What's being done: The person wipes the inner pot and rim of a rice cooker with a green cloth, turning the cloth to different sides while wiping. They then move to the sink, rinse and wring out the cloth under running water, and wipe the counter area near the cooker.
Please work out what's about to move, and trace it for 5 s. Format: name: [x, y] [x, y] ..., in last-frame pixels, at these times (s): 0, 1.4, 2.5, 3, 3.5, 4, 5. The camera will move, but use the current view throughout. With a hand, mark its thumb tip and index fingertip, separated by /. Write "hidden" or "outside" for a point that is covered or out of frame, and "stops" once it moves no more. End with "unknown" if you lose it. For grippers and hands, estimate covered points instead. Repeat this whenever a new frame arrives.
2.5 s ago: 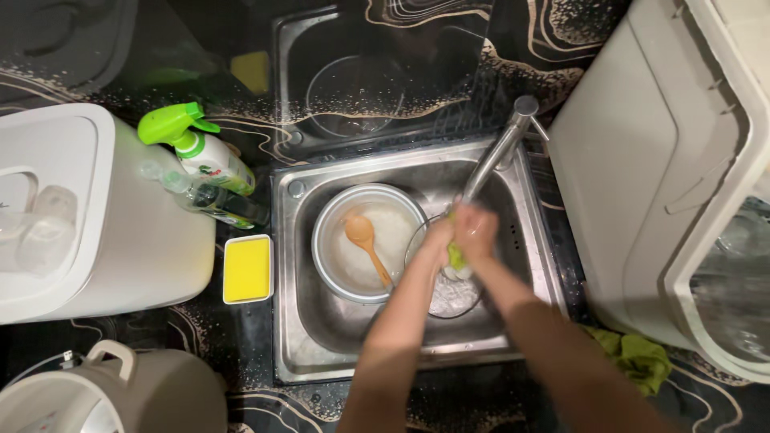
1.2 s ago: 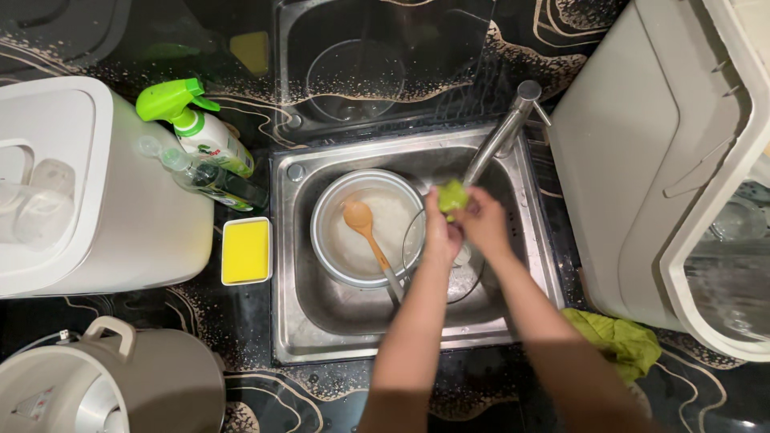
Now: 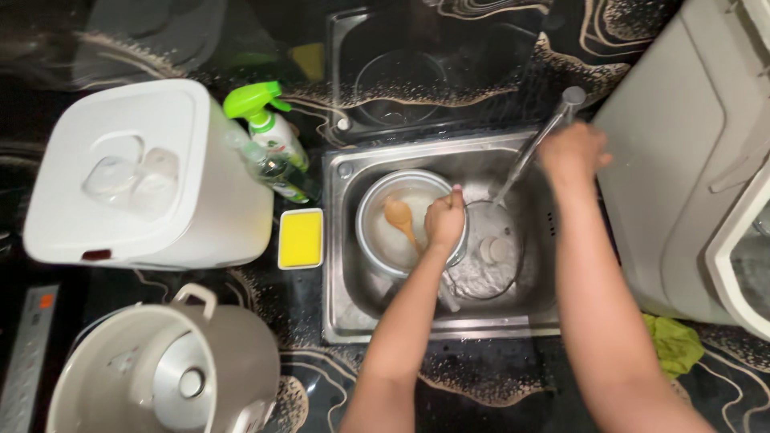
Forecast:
green cloth: hidden hidden [503, 248] [486, 233] [442, 237] [439, 235] [448, 272]
left hand: [457, 187]/[460, 212] [416, 179]/[438, 209] [385, 214]/[408, 179] [476, 234]/[473, 215] [433, 243]/[428, 223] [431, 239]/[419, 221] [425, 268]/[417, 261]
right hand: [551, 139]/[568, 130] [424, 237]/[431, 238] [502, 258]/[494, 236] [480, 268]/[485, 231] [472, 276]/[477, 264] [625, 280]/[569, 246] [497, 259]/[484, 242]

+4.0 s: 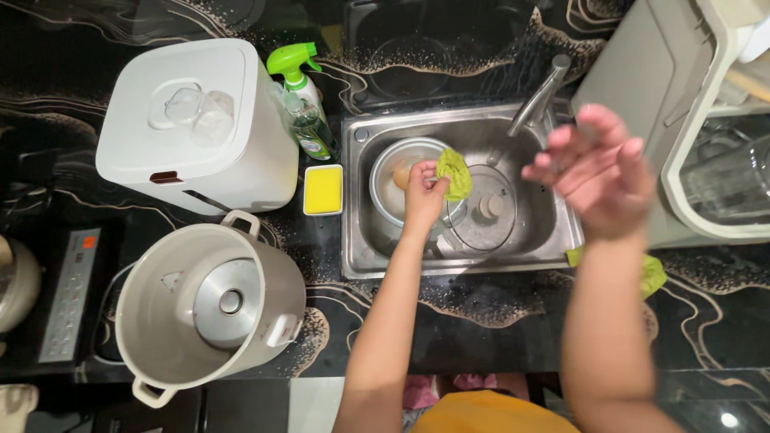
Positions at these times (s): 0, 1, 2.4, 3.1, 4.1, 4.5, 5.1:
green cloth: [454, 174] [467, 190] [322, 392] [310, 423] [367, 402] [362, 382] [285, 384]
left hand: [447, 178]/[436, 164] [447, 184]/[439, 183] [306, 413]/[322, 372] outside/[303, 420] outside outside [279, 386]/[314, 370]
right hand: [613, 150]/[570, 128] [507, 178]/[497, 162] [414, 349]/[386, 360] [427, 408]/[424, 399] [368, 386]/[359, 376] [377, 389]/[361, 361] outside

